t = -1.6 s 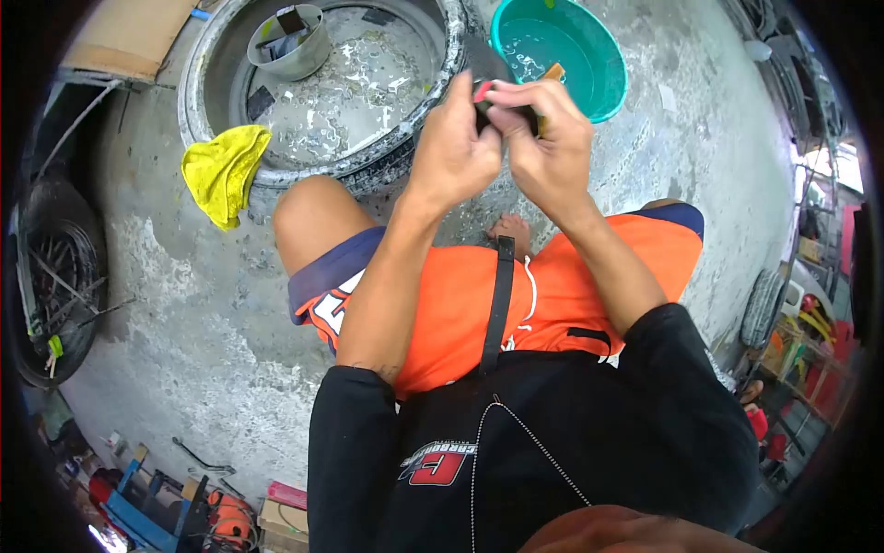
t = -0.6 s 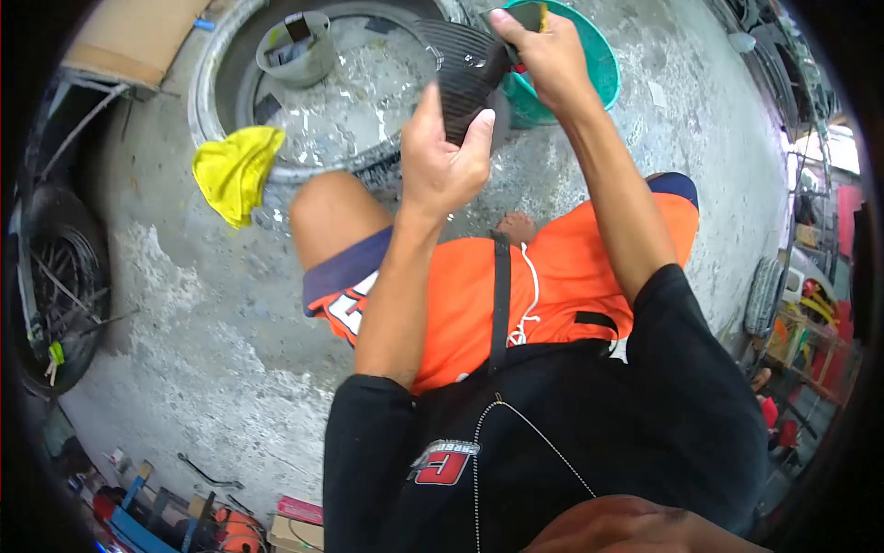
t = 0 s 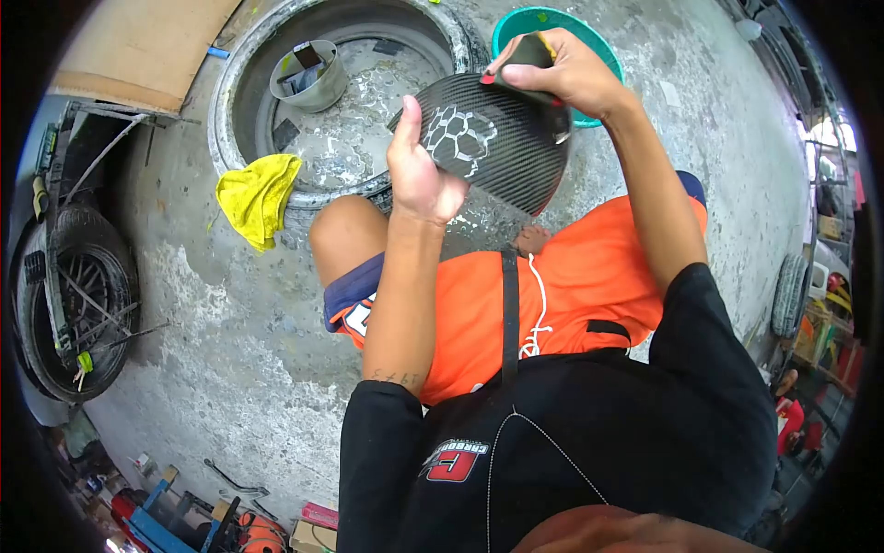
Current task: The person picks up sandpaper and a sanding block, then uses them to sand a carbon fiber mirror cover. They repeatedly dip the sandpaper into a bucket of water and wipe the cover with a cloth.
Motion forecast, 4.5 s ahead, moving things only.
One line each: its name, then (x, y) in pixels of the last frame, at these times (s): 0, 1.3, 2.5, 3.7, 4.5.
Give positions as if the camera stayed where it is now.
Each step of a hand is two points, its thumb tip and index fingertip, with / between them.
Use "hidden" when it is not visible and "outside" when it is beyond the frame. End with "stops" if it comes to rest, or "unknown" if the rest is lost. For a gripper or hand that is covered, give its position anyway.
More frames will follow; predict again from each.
carbon fiber mirror cover: (490, 138) (440, 119) (399, 128) (416, 121) (404, 95)
red sanding block wrapped in sandpaper: (522, 66) (492, 36) (433, 71) (447, 77) (444, 119)
left hand: (407, 93)/(473, 82) (421, 122)/(436, 100) (384, 105)/(402, 94) (440, 120)/(447, 98) (385, 90)/(392, 90)
right hand: (501, 75)/(499, 75) (475, 43)/(485, 38) (418, 87)/(414, 78) (437, 76)/(429, 63) (435, 118)/(428, 110)

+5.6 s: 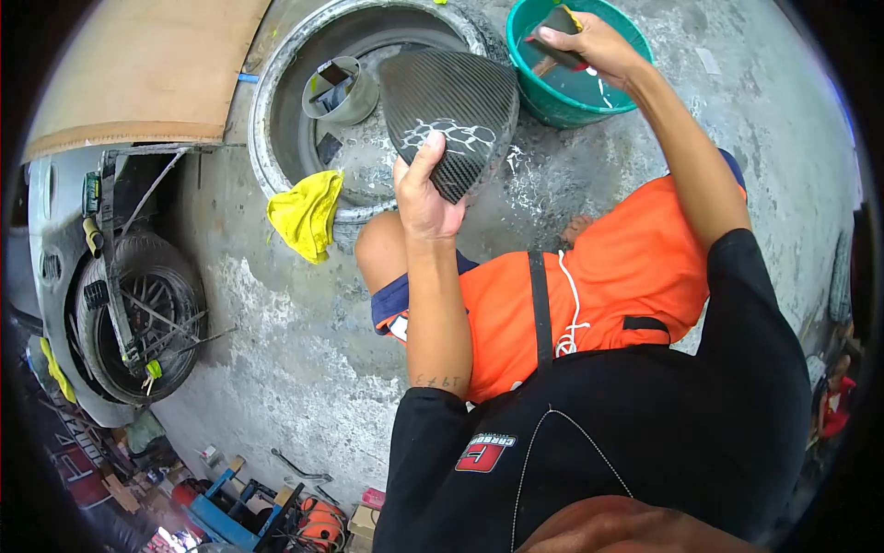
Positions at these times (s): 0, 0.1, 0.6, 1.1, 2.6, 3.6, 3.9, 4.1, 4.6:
carbon fiber mirror cover: (450, 116) (433, 105) (449, 103) (442, 108) (444, 113) (515, 94) (530, 103) (571, 108) (556, 118)
red sanding block wrapped in sandpaper: (558, 37) (573, 53) (510, 95) (500, 66) (507, 170) (597, 153) (657, 77) (647, 86) (638, 102)
left hand: (423, 136)/(440, 121) (416, 130)/(430, 112) (445, 113)/(449, 103) (441, 117)/(442, 104) (434, 122)/(445, 118) (531, 150)/(511, 101) (532, 176)/(510, 116) (588, 183)/(571, 136) (485, 106)/(515, 56)
right hand: (543, 46)/(538, 46) (567, 66)/(565, 55) (506, 84)/(502, 77) (488, 74)/(490, 64) (514, 148)/(500, 144) (600, 134)/(598, 119) (650, 47)/(640, 44) (659, 64)/(622, 54) (643, 80)/(609, 61)

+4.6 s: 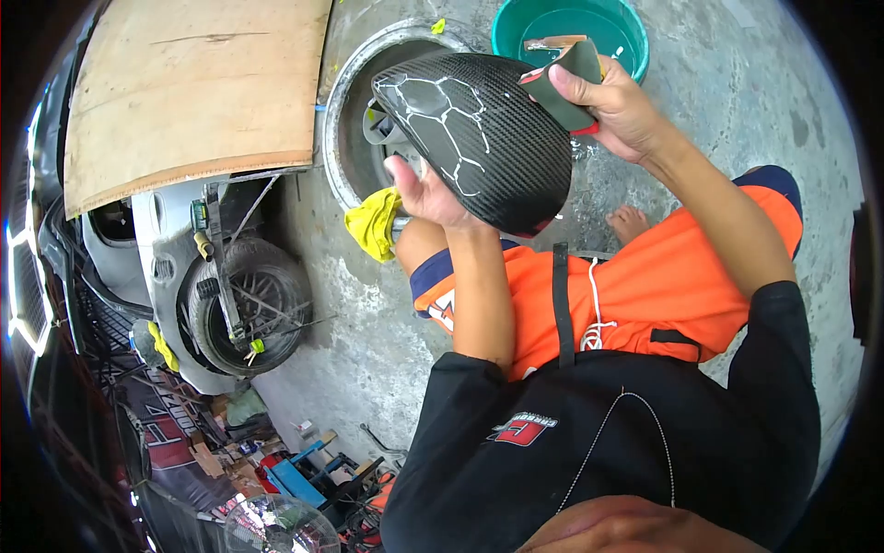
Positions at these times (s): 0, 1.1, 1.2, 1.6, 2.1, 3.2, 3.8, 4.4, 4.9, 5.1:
carbon fiber mirror cover: (481, 135) (424, 179) (421, 173) (409, 175) (432, 163) (425, 175) (404, 147) (408, 152) (413, 161) (429, 162)
red sanding block wrapped in sandpaper: (568, 90) (438, 151) (460, 198) (485, 201) (573, 52) (437, 119) (475, 108) (437, 142) (427, 99) (471, 146)
left hand: (403, 151)/(435, 95) (433, 189)/(421, 152) (432, 188)/(418, 153) (406, 191)/(395, 156) (399, 176)/(400, 148) (426, 189)/(412, 148) (386, 158)/(401, 123) (401, 145)/(404, 135) (405, 155)/(402, 148) (418, 154)/(421, 144)
right hand: (555, 67)/(531, 59) (437, 156)/(425, 149) (451, 184)/(436, 180) (486, 173)/(464, 176) (567, 68)/(567, 58) (438, 125)/(428, 123) (455, 94)/(455, 91) (433, 140)/(430, 138) (422, 108)/(425, 104) (460, 145)/(458, 140)

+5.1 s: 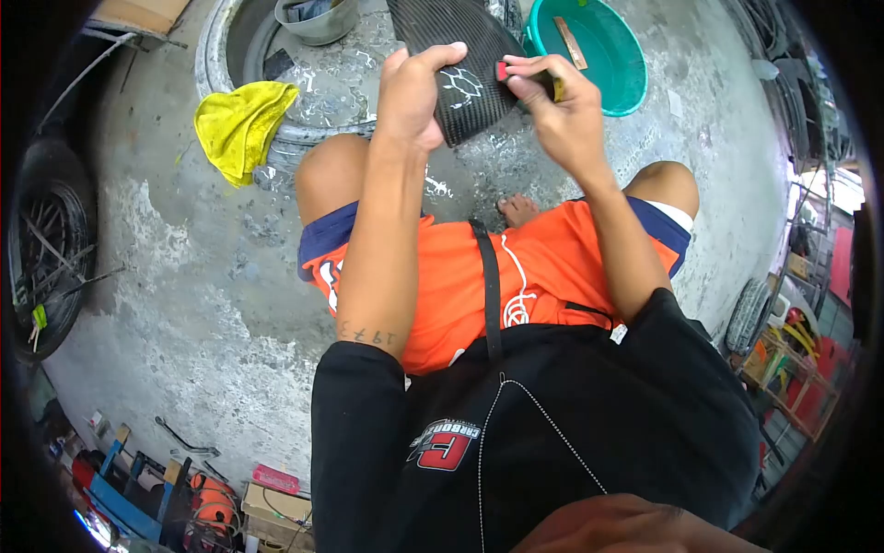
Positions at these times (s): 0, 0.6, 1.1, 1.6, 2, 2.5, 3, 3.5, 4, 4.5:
carbon fiber mirror cover: (456, 62) (464, 40) (494, 64) (487, 45) (510, 56) (522, 53) (476, 62) (472, 42) (531, 12) (485, 18)
red sanding block wrapped in sandpaper: (530, 80) (572, 62) (537, 87) (540, 60) (630, 56) (603, 43) (545, 79) (633, 42) (610, 45) (587, 56)
left hand: (454, 45)/(459, 38) (478, 48)/(475, 34) (496, 68)/(490, 58) (488, 51)/(484, 31) (485, 49)/(495, 25) (509, 40)/(520, 37) (467, 34)/(468, 34) (443, 25)/(455, 14) (419, 14)/(503, 3) (492, 18)/(510, 17)
right hand: (516, 71)/(516, 64) (558, 64)/(563, 53) (524, 88)/(530, 74) (538, 68)/(534, 43) (636, 27)/(619, 20) (584, 45)/(583, 25) (545, 83)/(523, 67) (629, 26)/(608, 15) (622, 32)/(606, 16) (567, 52)/(562, 39)

